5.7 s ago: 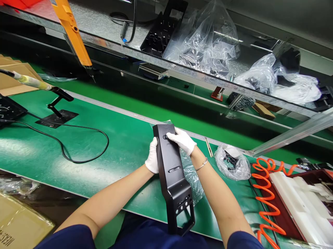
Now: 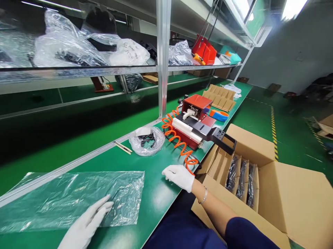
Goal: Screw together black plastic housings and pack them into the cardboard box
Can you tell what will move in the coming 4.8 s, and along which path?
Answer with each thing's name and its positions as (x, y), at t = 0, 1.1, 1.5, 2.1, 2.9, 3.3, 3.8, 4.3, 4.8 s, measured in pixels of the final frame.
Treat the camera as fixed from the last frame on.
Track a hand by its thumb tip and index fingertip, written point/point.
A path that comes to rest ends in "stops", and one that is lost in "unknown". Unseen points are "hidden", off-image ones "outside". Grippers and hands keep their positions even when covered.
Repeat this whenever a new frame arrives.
long black plastic housing: (207, 131) (230, 141) (190, 168) (48, 173) (100, 134) (97, 132) (79, 132) outside outside
right hand: (164, 172)/(162, 177) (268, 154)/(270, 145) (216, 140)/(215, 120) (101, 223)/(116, 177) (123, 177)/(131, 152) (121, 181)/(127, 154) (118, 182)/(123, 153) (96, 210)/(104, 192) (105, 202)/(111, 193)

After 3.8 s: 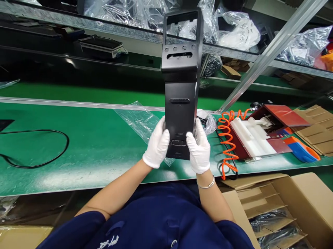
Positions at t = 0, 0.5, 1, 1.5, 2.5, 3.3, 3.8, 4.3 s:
long black plastic housing: (181, 89) (131, 92) (126, 85) (125, 89) (159, 106) (183, 137) (189, 144) (196, 151)
left hand: (170, 128)/(169, 112) (159, 113)/(151, 108) (155, 111)/(148, 103) (144, 108)/(143, 103) unknown
right hand: (187, 133)/(192, 118) (166, 139)/(173, 133) (175, 138)/(179, 135) (187, 139)/(187, 132) (172, 154)/(171, 158) (223, 140)/(230, 133) unknown

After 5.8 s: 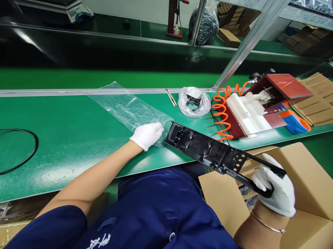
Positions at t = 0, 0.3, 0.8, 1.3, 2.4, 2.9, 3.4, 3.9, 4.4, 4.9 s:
long black plastic housing: (219, 156) (214, 155) (201, 152) (207, 148) (201, 147) (200, 140) (175, 128) (169, 124) (160, 121) (151, 121)
clear plastic bag: (133, 113) (134, 114) (127, 113) (134, 114) (141, 115) (158, 111) (154, 121) (155, 117) (154, 115) (153, 121)
left hand: (160, 128)/(157, 132) (164, 132)/(161, 137) (161, 131)/(158, 137) (163, 133)/(160, 140) (173, 133)/(170, 138) (179, 133)/(176, 137) (193, 143)/(189, 146) (184, 137)/(180, 141) (184, 134)/(182, 139) (174, 150)/(173, 154)
right hand: (260, 167)/(260, 154) (251, 162)/(250, 151) (243, 160)/(242, 150) (240, 158)/(239, 149) (233, 153)/(232, 151) (219, 160)/(223, 152) (197, 146)/(200, 139) (192, 135)/(198, 129) (184, 131)/(188, 127) (188, 120)/(188, 117)

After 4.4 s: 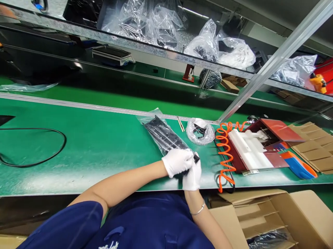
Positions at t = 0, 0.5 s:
long black plastic housing: (169, 143) (162, 142)
left hand: (189, 158)/(187, 163) (178, 174)/(176, 177)
right hand: (190, 155)/(193, 152) (194, 146)/(193, 143)

